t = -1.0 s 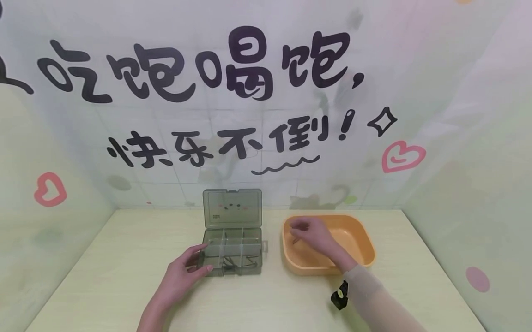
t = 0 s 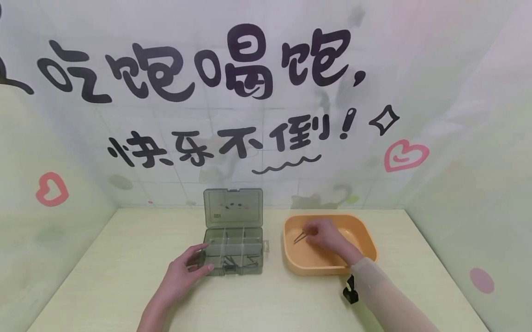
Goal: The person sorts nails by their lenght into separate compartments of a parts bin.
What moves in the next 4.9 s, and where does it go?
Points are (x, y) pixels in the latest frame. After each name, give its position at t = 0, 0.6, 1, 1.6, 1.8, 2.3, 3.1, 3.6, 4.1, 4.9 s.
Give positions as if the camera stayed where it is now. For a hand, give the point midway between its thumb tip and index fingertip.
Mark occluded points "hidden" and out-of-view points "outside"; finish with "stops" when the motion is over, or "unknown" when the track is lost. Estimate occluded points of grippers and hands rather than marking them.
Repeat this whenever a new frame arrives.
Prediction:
dark metal nail: (301, 239) (299, 243) (298, 239) (297, 234) (297, 232) (296, 227) (273, 229) (259, 235) (239, 240) (230, 244)
right hand: (298, 235) (297, 239) (297, 240) (297, 236) (296, 234) (294, 229) (272, 231) (254, 237) (238, 242) (229, 247)

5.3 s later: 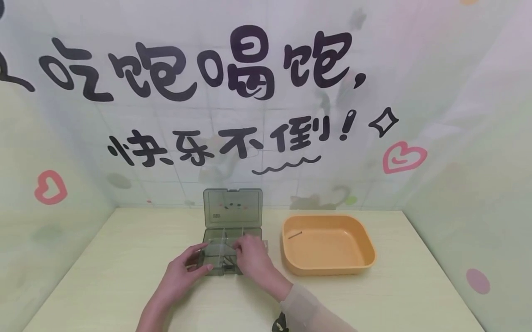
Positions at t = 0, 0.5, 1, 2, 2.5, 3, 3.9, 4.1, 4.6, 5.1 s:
right hand: (229, 249) (231, 251) (230, 250) (225, 250) (227, 249) (250, 236) (287, 230) (289, 231) (290, 234) (289, 239)

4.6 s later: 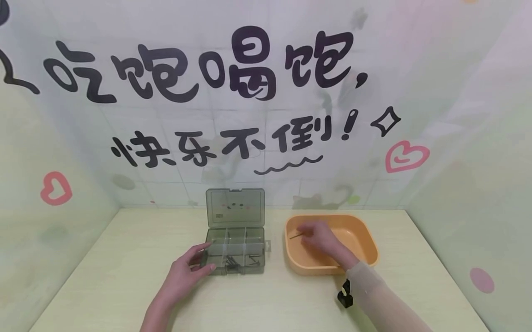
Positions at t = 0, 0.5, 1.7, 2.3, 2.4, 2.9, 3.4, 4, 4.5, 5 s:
dark metal nail: (296, 236) (295, 240) (298, 235) (294, 229) (293, 228) (279, 231) (261, 238) (237, 247) stops
right hand: (292, 234) (292, 239) (290, 237) (288, 230) (287, 230) (276, 232) (256, 240) (233, 249) stops

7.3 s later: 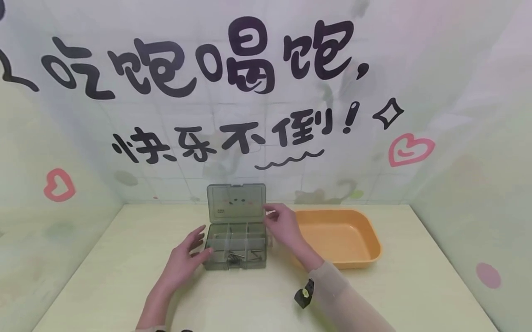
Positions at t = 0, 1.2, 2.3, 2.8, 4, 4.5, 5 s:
translucent gray parts bin lid: (237, 203) (237, 202) (235, 205) (237, 209) (238, 227) (238, 235) (238, 238)
left hand: (202, 235) (207, 200) (201, 201) (201, 205) (209, 233) (211, 243) (212, 250)
right hand: (256, 213) (254, 198) (255, 201) (256, 204) (249, 231) (247, 244) (247, 247)

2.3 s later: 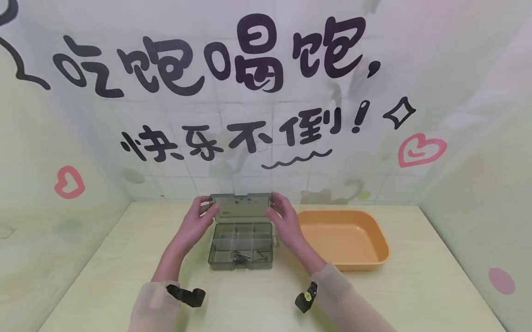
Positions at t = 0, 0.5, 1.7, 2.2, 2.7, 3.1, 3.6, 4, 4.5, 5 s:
translucent gray parts bin lid: (241, 205) (244, 208) (244, 227) (244, 234) (245, 237) stops
left hand: (207, 200) (207, 204) (215, 232) (217, 242) (218, 249) (219, 251) (219, 253) stops
right hand: (261, 200) (263, 204) (255, 231) (253, 243) (253, 247) (252, 250) (253, 253) (249, 255) (245, 255) (239, 255)

